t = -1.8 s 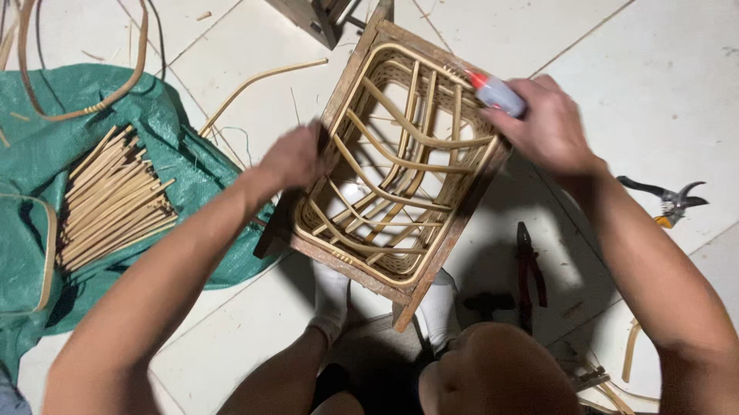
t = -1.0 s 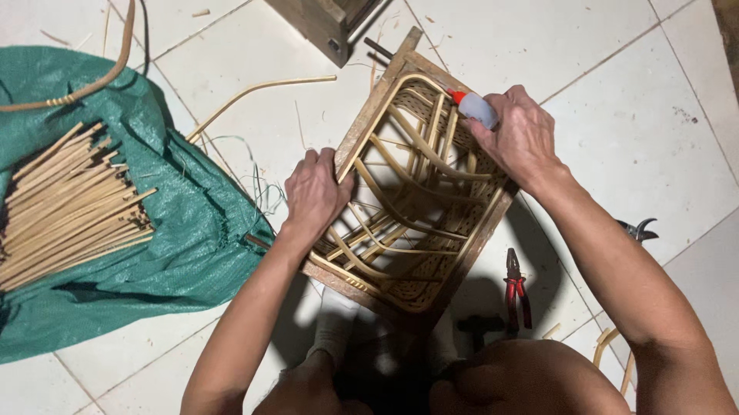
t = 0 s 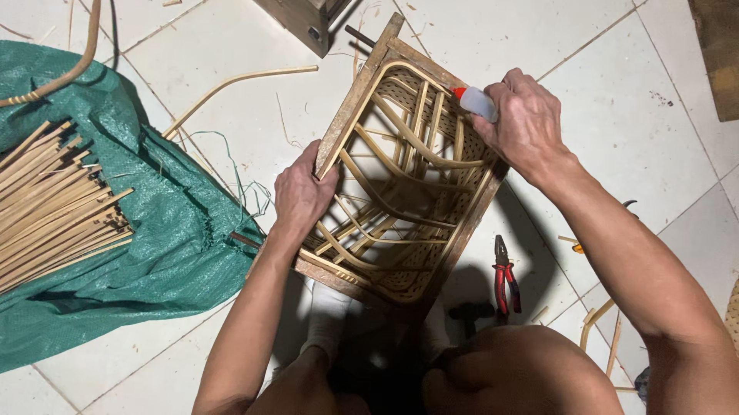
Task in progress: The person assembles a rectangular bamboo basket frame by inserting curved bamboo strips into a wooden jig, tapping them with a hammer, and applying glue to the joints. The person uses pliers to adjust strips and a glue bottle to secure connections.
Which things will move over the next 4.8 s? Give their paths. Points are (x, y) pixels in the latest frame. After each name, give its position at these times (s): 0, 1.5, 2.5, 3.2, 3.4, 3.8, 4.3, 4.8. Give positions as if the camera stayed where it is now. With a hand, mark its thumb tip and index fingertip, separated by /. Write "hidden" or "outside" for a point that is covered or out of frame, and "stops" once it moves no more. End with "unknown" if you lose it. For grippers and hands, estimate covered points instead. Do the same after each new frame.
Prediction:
small glue bottle with red cap: (477, 103) (520, 141) (484, 194) (483, 164) (481, 167) (477, 197) (474, 208) (457, 252)
wooden jig with bamboo basket: (398, 182) (404, 188) (395, 172) (400, 155) (399, 158) (402, 159) (404, 164) (401, 166)
left hand: (331, 172)/(315, 139) (330, 172)/(317, 143) (340, 160)/(323, 138) (344, 153)/(330, 128) (343, 152)/(328, 125) (346, 152)/(333, 126) (347, 153)/(335, 126) (349, 153)/(338, 128)
right hand: (479, 119)/(489, 93) (521, 156)/(533, 137) (490, 196)/(473, 195) (487, 163)/(467, 171) (486, 166)/(466, 173) (486, 192)/(465, 198) (484, 204)/(462, 215) (466, 254)/(443, 258)

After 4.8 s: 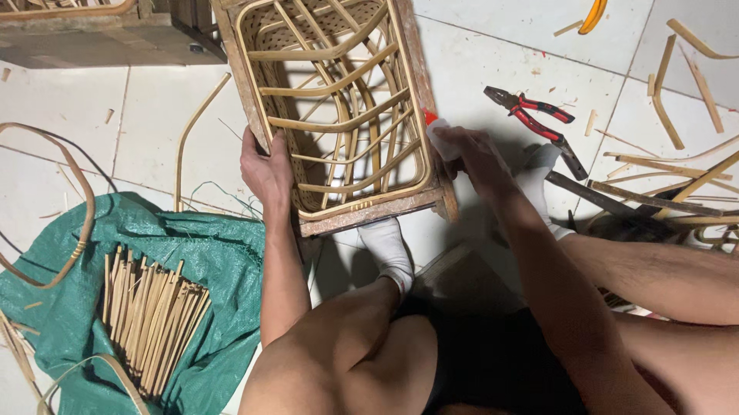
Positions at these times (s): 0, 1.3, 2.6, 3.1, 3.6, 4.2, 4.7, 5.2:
small glue bottle with red cap: (441, 136) (452, 227) (444, 205) (416, 203) (382, 206) (349, 221) (322, 190) (283, 175)
wooden jig with bamboo basket: (333, 106) (347, 121) (351, 138) (353, 131) (356, 129) (352, 128) (355, 121) (350, 120)
left hand: (278, 134)/(260, 122) (288, 177)/(264, 159) (333, 242)/(282, 217) (333, 238)/(286, 213) (323, 235)/(287, 213) (319, 235)/(286, 214) (312, 231)/(285, 214) (310, 228)/(288, 215)
right hand: (447, 132)/(436, 151) (452, 228)/(445, 232) (457, 224)/(449, 192) (428, 222)/(419, 196) (401, 222)/(386, 202) (368, 233)/(351, 213) (341, 197)/(322, 177) (293, 164)/(268, 157)

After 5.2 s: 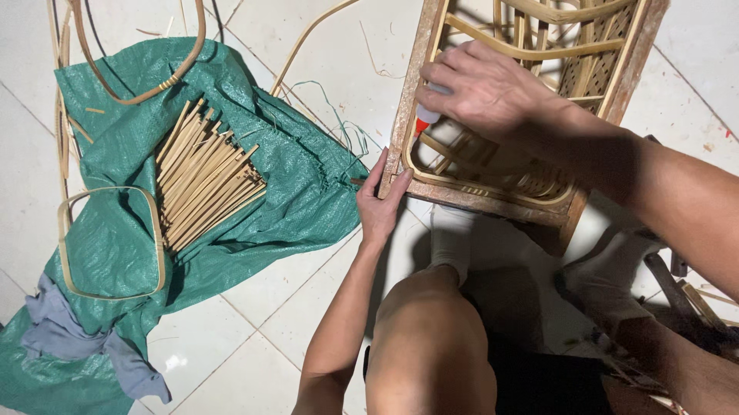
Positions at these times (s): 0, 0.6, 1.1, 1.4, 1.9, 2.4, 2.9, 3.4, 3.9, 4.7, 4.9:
small glue bottle with red cap: (428, 112) (429, 81) (447, 37) (451, 20) outside outside outside outside outside outside outside
wooden jig with bamboo basket: (520, 86) (526, 96) (527, 91) (529, 88) (521, 77) (518, 74) (515, 76) (517, 65) (516, 65) (516, 60) (513, 59)
left hand: (407, 176)/(387, 150) (408, 175)/(388, 149) (407, 172)/(388, 148) (408, 171)/(391, 147) (402, 176)/(385, 154) (401, 176)/(384, 152) (402, 174)/(385, 151) (400, 172)/(383, 149) (398, 169)/(382, 147) (399, 163)/(382, 142) (399, 162)/(382, 141)
right hand: (446, 106)/(424, 84) (459, 56)/(448, 43) (482, 19)/(448, 5) outside outside outside outside outside outside outside outside

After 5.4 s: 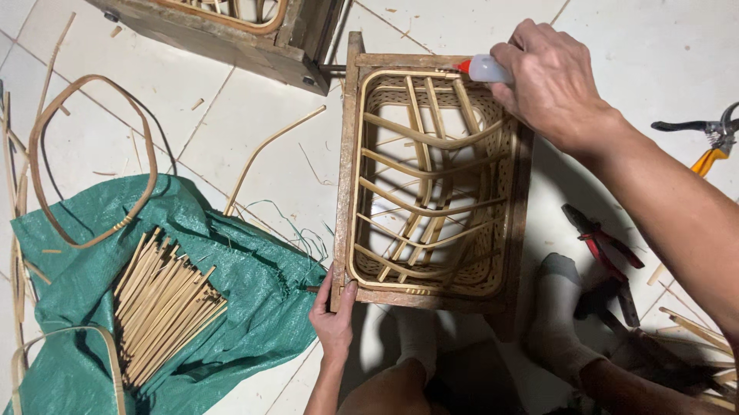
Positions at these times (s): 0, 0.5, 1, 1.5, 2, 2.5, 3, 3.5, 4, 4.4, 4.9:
small glue bottle with red cap: (486, 69) (534, 77) (535, 86) (545, 161) (536, 171) (530, 199) (527, 257) (517, 304) (515, 305) (508, 321) (551, 351)
wooden jig with bamboo basket: (432, 182) (433, 184) (432, 186) (425, 178) (422, 177) (421, 179) (424, 181) (423, 187) (421, 194) (425, 193) (441, 208)
left hand: (352, 286)/(335, 267) (351, 286)/(335, 267) (351, 285)/(335, 267) (350, 284)/(333, 266) (350, 284)/(334, 268) (351, 284)/(334, 268) (353, 286)/(337, 268) (349, 291)/(335, 273) (350, 296)/(335, 277) (350, 296)/(335, 277) (383, 320)/(344, 276)
right hand: (498, 85)/(501, 53) (538, 94)/(542, 65) (554, 99)/(555, 78) (558, 161)/(533, 166) (545, 167)/(527, 182) (541, 195)/(521, 211) (540, 256)/(520, 266) (526, 300)/(510, 308) (522, 305)/(509, 317) (514, 321)/(500, 330) (542, 365)/(559, 337)

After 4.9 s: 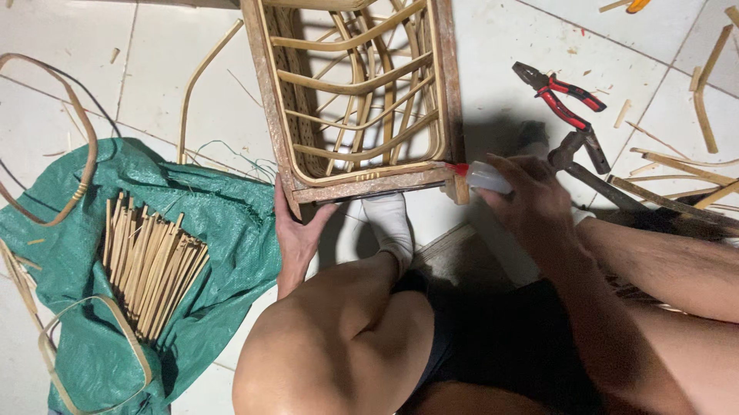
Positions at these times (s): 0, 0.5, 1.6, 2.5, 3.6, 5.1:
small glue bottle with red cap: (484, 176) (473, 167) (422, 168) (372, 171) (293, 113) (254, 44)
wooden jig with bamboo basket: (356, 74) (356, 77) (365, 75) (367, 71) (368, 61) (366, 54)
left hand: (330, 204)/(281, 172) (327, 201)/(283, 171) (322, 186)/(291, 164) (310, 183)/(289, 163) (299, 182)/(290, 172) (296, 177)/(287, 166)
right hand: (479, 194)/(488, 159) (481, 183)/(478, 152) (433, 186)/(426, 159) (392, 186)/(375, 159) (315, 96)/(280, 92) (264, 18)/(242, 21)

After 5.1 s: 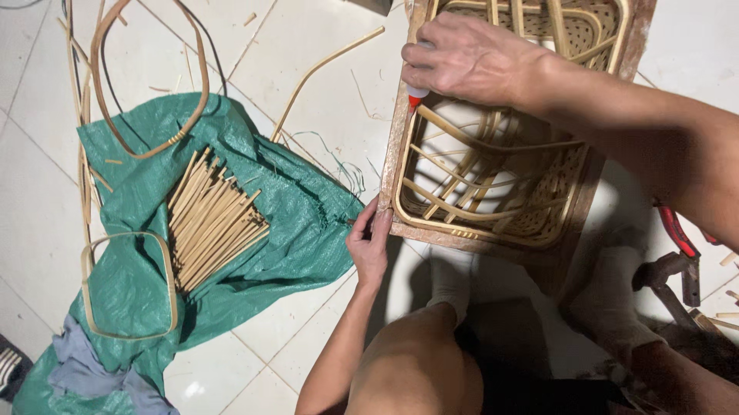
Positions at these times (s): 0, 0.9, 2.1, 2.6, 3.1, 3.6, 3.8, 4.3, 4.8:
small glue bottle with red cap: (417, 91) (427, 30) outside outside outside outside outside outside outside
wooden jig with bamboo basket: (508, 129) (502, 121) (487, 112) (494, 112) (489, 109) (485, 111) stops
left hand: (387, 215)/(378, 198) (384, 213)/(376, 197) (379, 207)/(371, 193) stops
right hand: (441, 72)/(415, 64) (445, 13)/(416, 7) outside outside outside outside outside outside outside

